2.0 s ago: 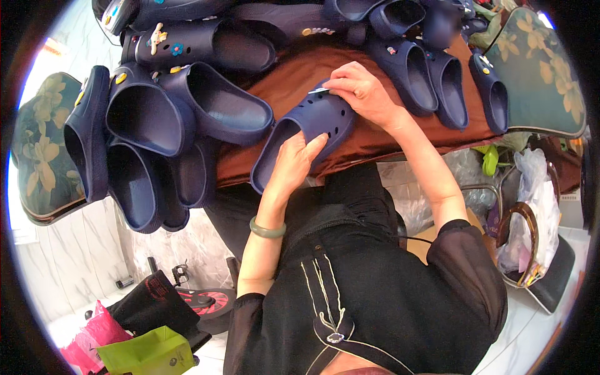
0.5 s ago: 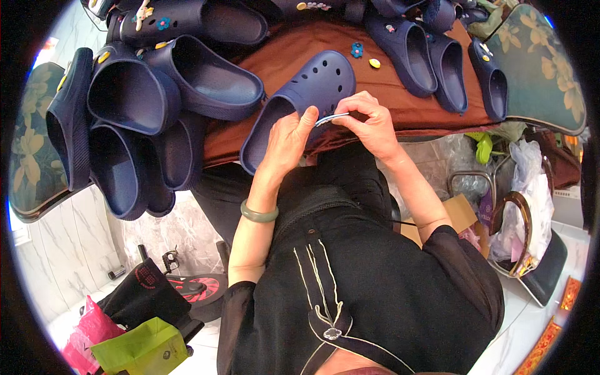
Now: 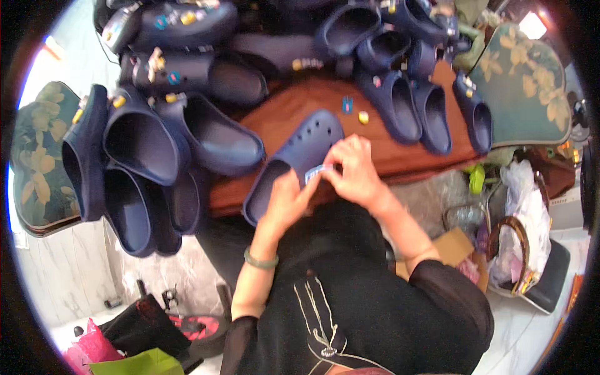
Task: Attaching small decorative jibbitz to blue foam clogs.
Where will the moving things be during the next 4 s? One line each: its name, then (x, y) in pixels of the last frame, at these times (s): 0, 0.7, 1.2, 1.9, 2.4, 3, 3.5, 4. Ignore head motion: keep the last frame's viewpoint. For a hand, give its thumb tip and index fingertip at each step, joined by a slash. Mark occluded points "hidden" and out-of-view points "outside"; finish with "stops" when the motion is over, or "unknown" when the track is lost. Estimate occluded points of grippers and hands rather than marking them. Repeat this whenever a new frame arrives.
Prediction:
blue and white lettering charm: (314, 173) (316, 165) (317, 170) (319, 174) (325, 173) (331, 178) (322, 171) (321, 175)
blue flower charm with pink center: (347, 108) (347, 108) (347, 108) (348, 107) (309, 136) (313, 144) (306, 137) (305, 140)
left hand: (319, 178)/(311, 167) (315, 174)/(308, 161) (314, 174)/(309, 160) (316, 182)/(316, 170) (321, 184)/(318, 158) (326, 187)/(327, 171) (321, 188)/(321, 168) (318, 186)/(319, 174)
right hand: (327, 170)/(331, 164) (321, 166)/(322, 132) (374, 131)/(374, 125) (347, 114)/(347, 106) (312, 140)/(306, 131) (318, 148)/(304, 139) (364, 101)/(364, 98) (357, 114)/(362, 107)

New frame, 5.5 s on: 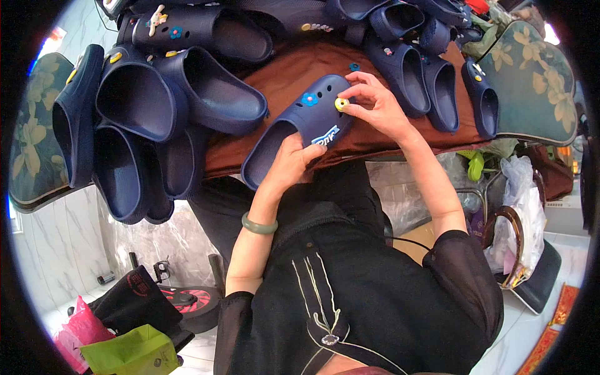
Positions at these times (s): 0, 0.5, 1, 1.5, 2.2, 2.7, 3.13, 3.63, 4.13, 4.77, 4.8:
blue and white lettering charm: (325, 137) (327, 135) (329, 139) (329, 136) (337, 136) (334, 141) (332, 143) (333, 143) (333, 148) (331, 143) (331, 143)
blue flower charm with pink center: (309, 99) (311, 98) (313, 103) (313, 100) (314, 100) (313, 105) (312, 107) (315, 110) (319, 112) (313, 108) (313, 107)
round yellow charm: (341, 104) (343, 114) (341, 117) (341, 114) (342, 114) (345, 120) (343, 124) (348, 133) (347, 126) (342, 122) (342, 121)
left hand: (323, 149)/(326, 131) (323, 149)/(326, 130) (324, 151)/(325, 136) (327, 148)/(328, 138) (328, 137)/(328, 126) (328, 146)/(325, 117) (327, 149)/(324, 117) (327, 154)/(324, 117) (329, 160)/(328, 126) (329, 149)/(329, 127) (329, 150)/(329, 130)
right hand: (347, 108)/(344, 98) (344, 121)/(344, 110) (340, 121)/(340, 111) (340, 116)/(343, 108) (337, 115)/(351, 83) (344, 118)/(350, 82) (344, 131)/(348, 111) (352, 137)/(352, 126) (346, 124)/(357, 85) (350, 107)/(352, 83) (355, 100)/(354, 84)

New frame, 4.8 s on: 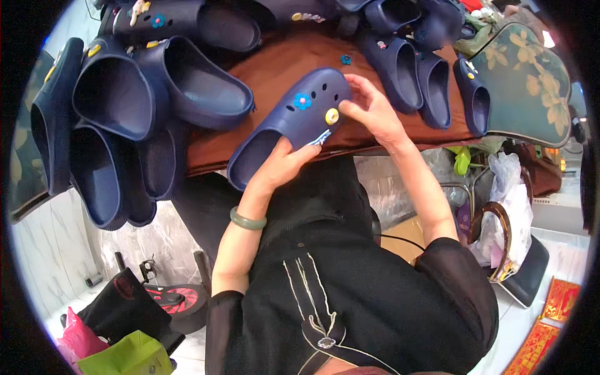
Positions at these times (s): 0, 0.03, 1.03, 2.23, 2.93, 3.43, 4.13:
small blue flower charm: (346, 59) (346, 59) (327, 82) (321, 82) (325, 85) (329, 74) (319, 93)
left hand: (319, 145)/(318, 121) (318, 147)/(318, 124) (321, 145)/(319, 122) (318, 138)/(320, 114) (324, 145)/(323, 121) (311, 120)/(319, 99) (301, 135)/(310, 107)
right hand: (341, 101)/(344, 76) (347, 94)/(346, 78) (332, 90)/(334, 83) (333, 91)/(328, 81) (328, 90)/(313, 71) (329, 83)/(312, 74) (322, 94)/(314, 73)

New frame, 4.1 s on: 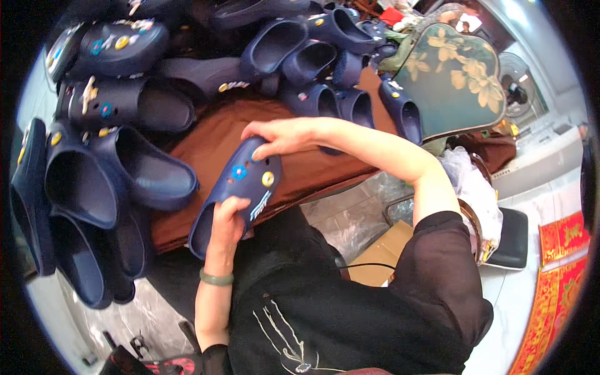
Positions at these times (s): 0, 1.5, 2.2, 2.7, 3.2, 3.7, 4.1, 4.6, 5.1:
navy blue foam clog: (236, 194) (241, 191) (245, 196) (241, 193) (240, 196) (250, 189) (256, 181) (256, 182) (253, 188)
blue and white lettering charm: (260, 205) (267, 200) (271, 210) (268, 203) (265, 203) (272, 196) (276, 188) (280, 191) (277, 187)
blue flower charm with pink center: (239, 172) (248, 165) (258, 176) (251, 167) (244, 170) (249, 162) (255, 155) (260, 157) (255, 157)
round yellow charm: (268, 178) (276, 173) (283, 185) (276, 179) (271, 177) (279, 170) (284, 164) stops
small blue flower charm: (255, 156) (265, 150) (276, 163) (266, 157) (267, 152) (267, 147) (268, 143) (277, 144) hidden
left hand: (244, 200)/(248, 171) (253, 188)/(262, 165) (264, 201)/(270, 176) (261, 189)/(268, 173) (255, 191)/(259, 175) (257, 180)/(260, 160) (264, 171)/(267, 155) (266, 177)/(272, 165) (263, 174)/(269, 157)
right hand: (256, 158)/(247, 138) (268, 152)/(261, 131) (278, 166)/(254, 151) (268, 159)/(249, 145) (257, 162)/(245, 142) (264, 154)/(246, 138) (276, 147)/(256, 134) (247, 124)/(251, 132) (229, 129)/(239, 128)

